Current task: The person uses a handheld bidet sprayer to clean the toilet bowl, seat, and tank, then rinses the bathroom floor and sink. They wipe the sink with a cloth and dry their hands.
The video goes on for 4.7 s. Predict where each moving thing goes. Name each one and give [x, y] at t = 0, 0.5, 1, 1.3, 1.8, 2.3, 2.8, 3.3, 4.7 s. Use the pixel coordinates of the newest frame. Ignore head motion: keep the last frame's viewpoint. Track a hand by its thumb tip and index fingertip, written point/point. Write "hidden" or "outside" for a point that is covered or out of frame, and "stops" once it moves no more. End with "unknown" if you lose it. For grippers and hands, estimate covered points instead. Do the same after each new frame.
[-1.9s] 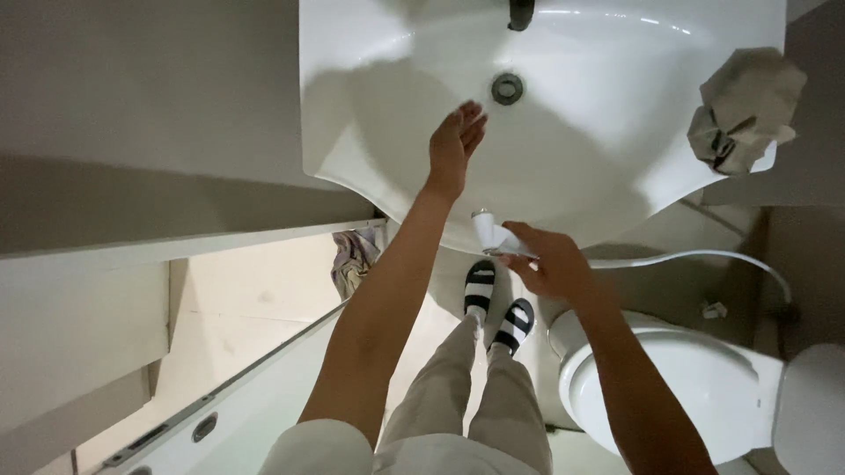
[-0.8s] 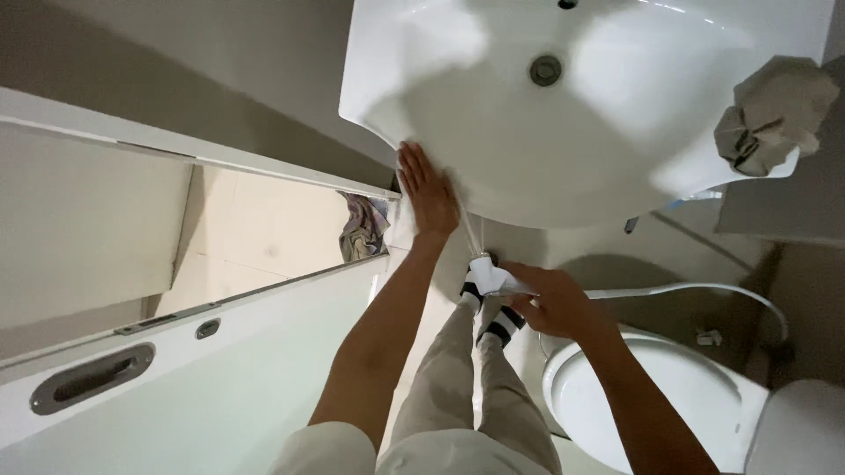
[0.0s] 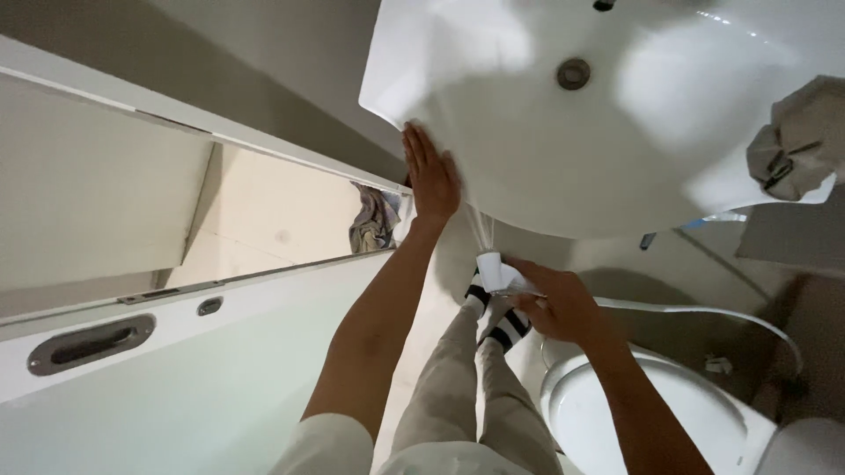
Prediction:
white handheld bidet sprayer: [503, 276] [532, 236] [522, 289] [533, 281] [502, 272] [559, 272] [688, 298] outside outside
left hand: [447, 154]/[420, 128] [465, 169]/[435, 141] [508, 205]/[507, 189] [550, 219]/[558, 210] [500, 220]/[509, 217] [580, 230]/[588, 221] [753, 236]/[751, 241] outside outside
right hand: [519, 296]/[506, 262] [532, 263]/[538, 235] [520, 312]/[530, 289] [522, 301]/[535, 277] [500, 307]/[500, 282] [572, 323]/[583, 294] [749, 343]/[787, 326] outside outside

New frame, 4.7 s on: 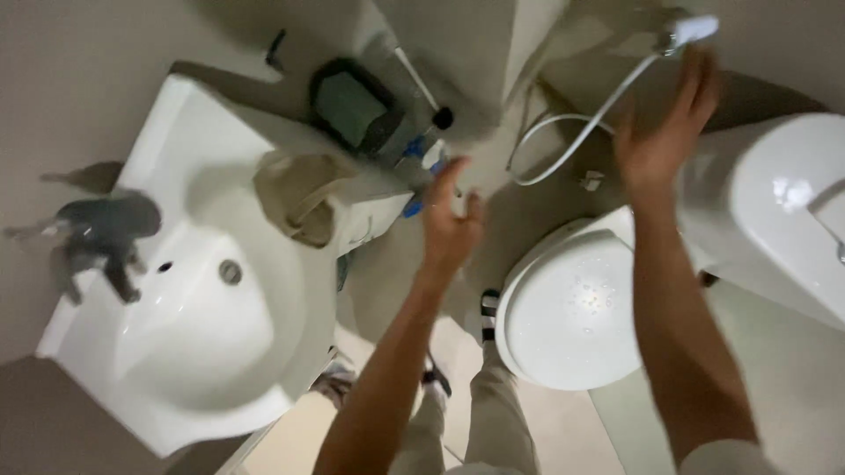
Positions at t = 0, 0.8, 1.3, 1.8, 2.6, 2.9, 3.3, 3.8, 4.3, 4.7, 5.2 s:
beige cleaning cloth: [300, 195] [523, 338] outside outside outside outside outside outside outside outside outside
left hand: [477, 191]/[465, 158] [547, 312]/[530, 298] [687, 431]/[662, 437] outside outside outside outside outside outside outside outside
right hand: [627, 99]/[679, 59] [541, 272]/[500, 265] [727, 464]/[685, 429] outside outside outside outside outside outside outside outside

